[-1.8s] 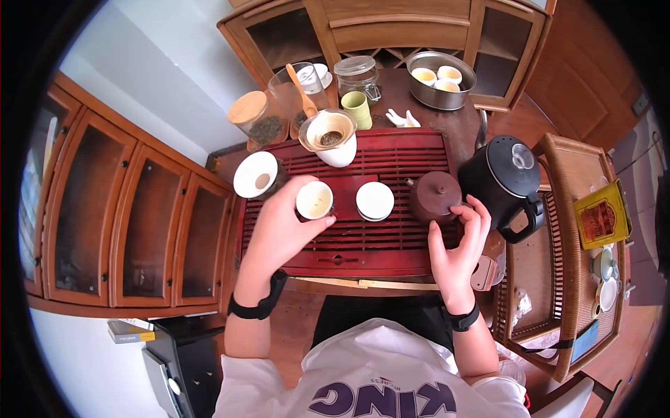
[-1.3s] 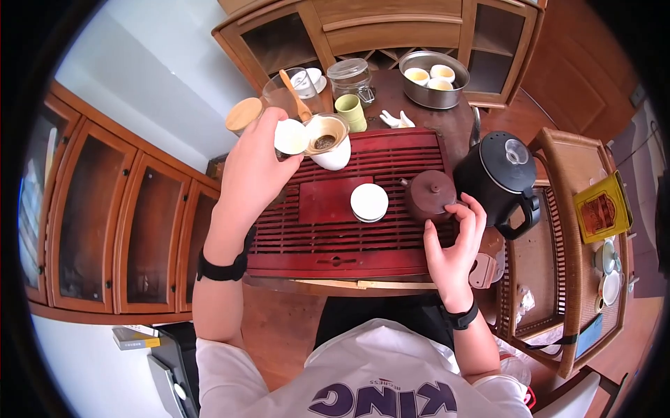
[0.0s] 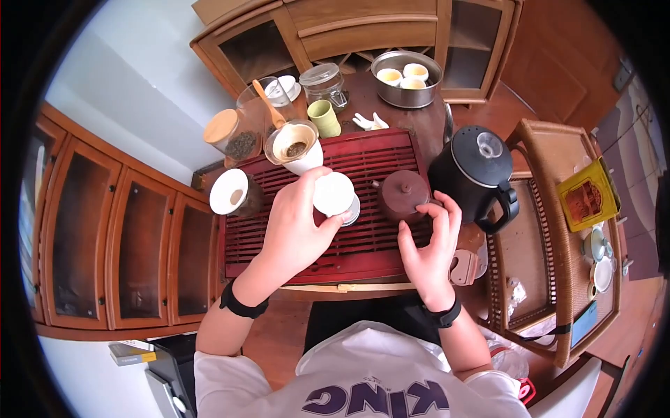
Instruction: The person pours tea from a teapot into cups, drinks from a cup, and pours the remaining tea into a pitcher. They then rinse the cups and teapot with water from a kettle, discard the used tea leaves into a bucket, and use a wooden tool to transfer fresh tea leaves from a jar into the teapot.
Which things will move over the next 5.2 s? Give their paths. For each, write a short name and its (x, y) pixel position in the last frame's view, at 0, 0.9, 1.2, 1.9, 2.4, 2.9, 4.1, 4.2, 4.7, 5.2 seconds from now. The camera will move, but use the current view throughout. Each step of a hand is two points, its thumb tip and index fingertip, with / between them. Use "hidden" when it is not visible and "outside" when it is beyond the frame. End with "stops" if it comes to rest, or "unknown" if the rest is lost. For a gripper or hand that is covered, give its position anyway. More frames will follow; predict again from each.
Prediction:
small white teacup with dark patterned outside: (333, 194) (286, 205) (281, 210) (278, 209) (278, 209) (278, 211) (313, 207) (312, 213) (306, 213) (338, 216)
small white teacup with dark patterned outside: (351, 209) (351, 209) (351, 209) (351, 209) (288, 221) (287, 223) hidden hidden hidden (305, 216)
small white teacup with dark patterned outside: (343, 223) (343, 223) (343, 223) (343, 223) (312, 227) (285, 230) (283, 218) stops
left hand: (339, 217)/(328, 173) (303, 223)/(277, 193) (297, 227)/(269, 199) (296, 243)/(258, 211) (296, 231)/(263, 206) (294, 231)/(267, 209) (296, 231)/(269, 205) (294, 230)/(269, 205) (290, 229)/(271, 206) (288, 228)/(274, 208)
right hand: (405, 226)/(420, 209) (403, 227)/(419, 209) (403, 226)/(422, 198) (403, 225)/(423, 196) (400, 226)/(421, 196) (319, 253)/(331, 210) (303, 221)/(316, 183) (303, 225)/(313, 186) (298, 228)/(308, 189) (324, 231)/(342, 189)

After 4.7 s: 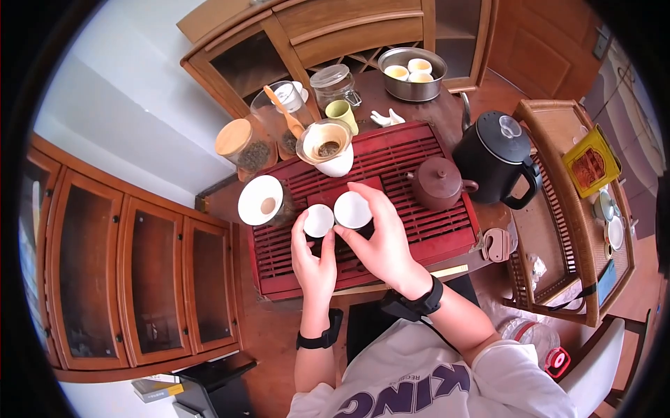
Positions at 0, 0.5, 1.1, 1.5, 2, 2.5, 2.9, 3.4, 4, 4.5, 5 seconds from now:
small white teacup with dark patterned outside: (353, 210) (384, 209) (376, 200) (355, 204) (345, 215) (354, 218) (348, 224) stops
small white teacup with dark patterned outside: (318, 222) (317, 221) (317, 221) (317, 221) (306, 226) (332, 212) (341, 215) stops
glass jar with white funnel top: (265, 202) (265, 202) (265, 202) (265, 202) (265, 202) (265, 202) (265, 202) (265, 200) (265, 169) (274, 169) (273, 171)
left hand: (329, 231)/(305, 211) (326, 231)/(308, 213) (330, 230)/(308, 213) (330, 231)/(308, 213) (319, 235)/(292, 215) (340, 227)/(314, 200) (316, 236)/(272, 210) (283, 221)/(218, 175) (284, 187)/(243, 146) (292, 187)/(250, 143) (335, 241)/(293, 182)
right hand: (344, 228)/(352, 185) (370, 227)/(384, 182) (359, 218)/(375, 177) (344, 223)/(352, 182) (341, 237)/(346, 191) (342, 237)/(354, 183) (344, 238)/(348, 187) (346, 237)/(350, 186) (345, 237)/(350, 187) (345, 237)/(350, 188) (344, 237)/(356, 182)

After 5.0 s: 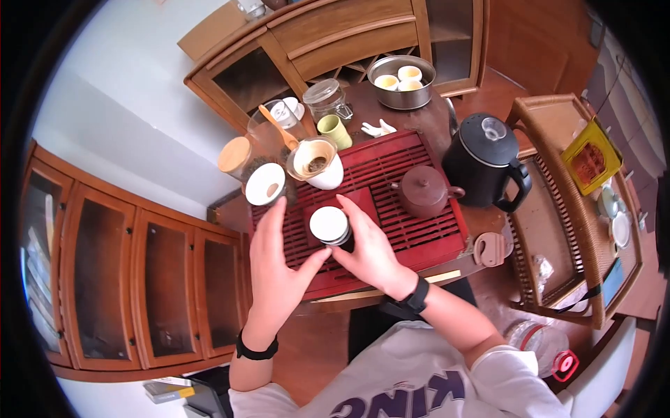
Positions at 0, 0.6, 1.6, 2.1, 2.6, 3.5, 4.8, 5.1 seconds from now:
small white teacup with dark patterned outside: (335, 232) (319, 234) (279, 234) hidden hidden hidden (281, 231) (281, 231)
small white teacup with dark patterned outside: hidden (326, 233) (285, 232) hidden hidden hidden (290, 233) (290, 233)
small white teacup with dark patterned outside: (329, 225) (308, 234) (268, 236) (272, 231) (271, 225) (277, 226) (272, 229) (272, 229)
left hand: (322, 251)/(279, 198) (327, 244)/(304, 214) (287, 240)/(255, 212) (288, 234)/(267, 218) (289, 230)/(268, 215) (299, 231)/(269, 213) (356, 267)/(333, 244) (357, 253)/(341, 238)
right hand: (333, 246)/(341, 195) (341, 255)/(337, 195) (338, 254)/(334, 204) (339, 251)/(333, 210) (338, 252)/(330, 215) unknown

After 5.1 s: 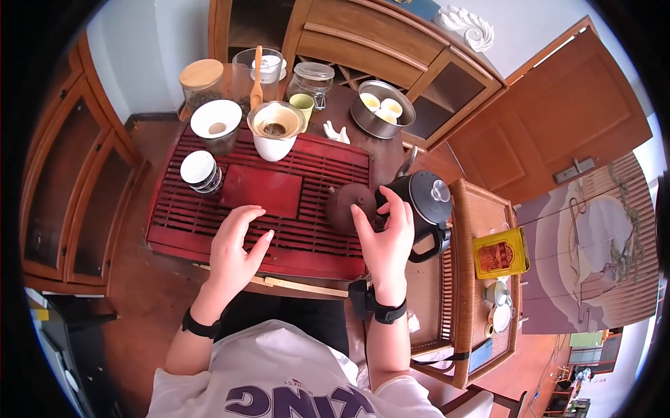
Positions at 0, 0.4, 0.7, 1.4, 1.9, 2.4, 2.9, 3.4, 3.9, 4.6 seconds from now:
brown clay teapot: (350, 209) (350, 209) (350, 209) (350, 209) (350, 209) (350, 209) (348, 209) (339, 215) (338, 220) (336, 214)
brown clay teapot lid: (357, 202) (353, 199) (352, 199) (362, 197) (333, 239) (260, 240) (262, 235) (260, 233) (271, 228) (270, 222)
left hand: (267, 234)/(260, 213) (269, 235)/(267, 220) (273, 234)/(269, 221) (270, 234)/(269, 223) (287, 259)/(272, 217) (273, 272)/(262, 218) (272, 257)/(262, 210) (268, 257)/(259, 208) (275, 246)/(267, 206) (278, 238)/(263, 198)
right hand: (358, 210)/(380, 189) (356, 203)/(362, 198) (357, 202)/(362, 198) (368, 198)/(371, 193) (343, 241)/(343, 233) (293, 248)/(302, 237) (379, 223)/(381, 211) (364, 232)/(368, 229) (360, 238)/(365, 237) (347, 239)/(356, 241)

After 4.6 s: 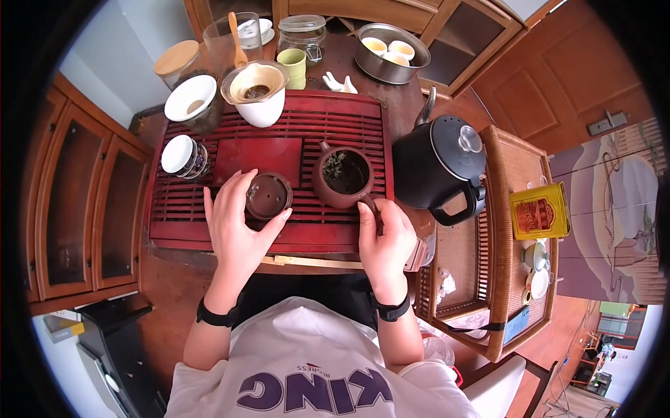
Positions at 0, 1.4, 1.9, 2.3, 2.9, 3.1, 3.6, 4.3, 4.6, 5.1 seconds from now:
flat bamboo stick: (270, 260) (270, 260) (243, 258) (246, 264) (302, 284) (324, 286) (334, 257) (317, 261) (329, 271) (392, 239)
flat bamboo stick: (319, 263) (304, 264) (309, 275) (326, 281) (325, 276) (336, 283) (363, 271) (326, 274) (336, 283) (395, 253)
left hand: (281, 212)/(255, 172) (246, 207)/(230, 184) (253, 277)/(249, 267) (255, 275)/(253, 263) (302, 302)/(310, 299) (327, 309)/(332, 304) (319, 276)/(286, 240) (327, 264)/(320, 226) (318, 236)/(327, 236) (353, 226)/(353, 219)
right hand: (361, 205)/(372, 207) (330, 278)/(330, 265) (332, 276)/(332, 269) (341, 282)/(346, 278) (333, 287)/(321, 285) (347, 293)/(327, 284) (361, 285)/(348, 264) (333, 294)/(343, 245) (339, 358)/(345, 273) (397, 241)/(385, 225)

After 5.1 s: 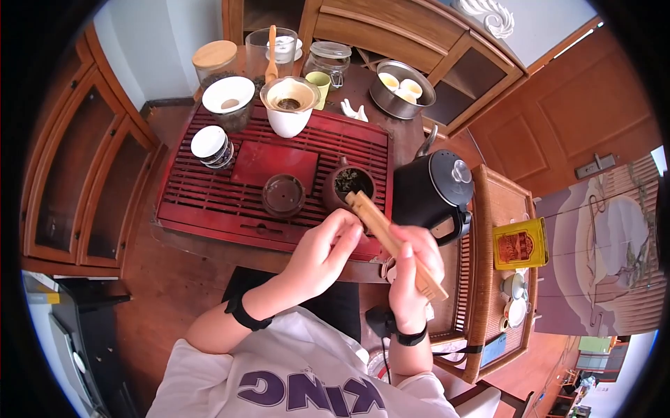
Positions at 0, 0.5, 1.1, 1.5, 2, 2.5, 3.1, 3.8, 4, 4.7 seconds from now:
flat bamboo stick: (390, 246) (382, 216) (368, 218) (369, 213) (381, 201) (380, 199) (380, 200) (386, 190) (382, 187) (401, 190)
flat bamboo stick: (401, 245) (385, 216) (372, 215) (373, 210) (383, 199) (383, 197) (383, 197) (389, 193) (387, 189) (403, 192)
right hand: (397, 245)/(388, 230) (374, 215)/(381, 210) (361, 217)/(362, 206) (366, 207)/(368, 199) (369, 201)/(371, 194) (369, 200)/(370, 189) (373, 201)/(373, 190) (379, 185)/(377, 184) (377, 179)/(376, 179) (388, 184)/(389, 186)

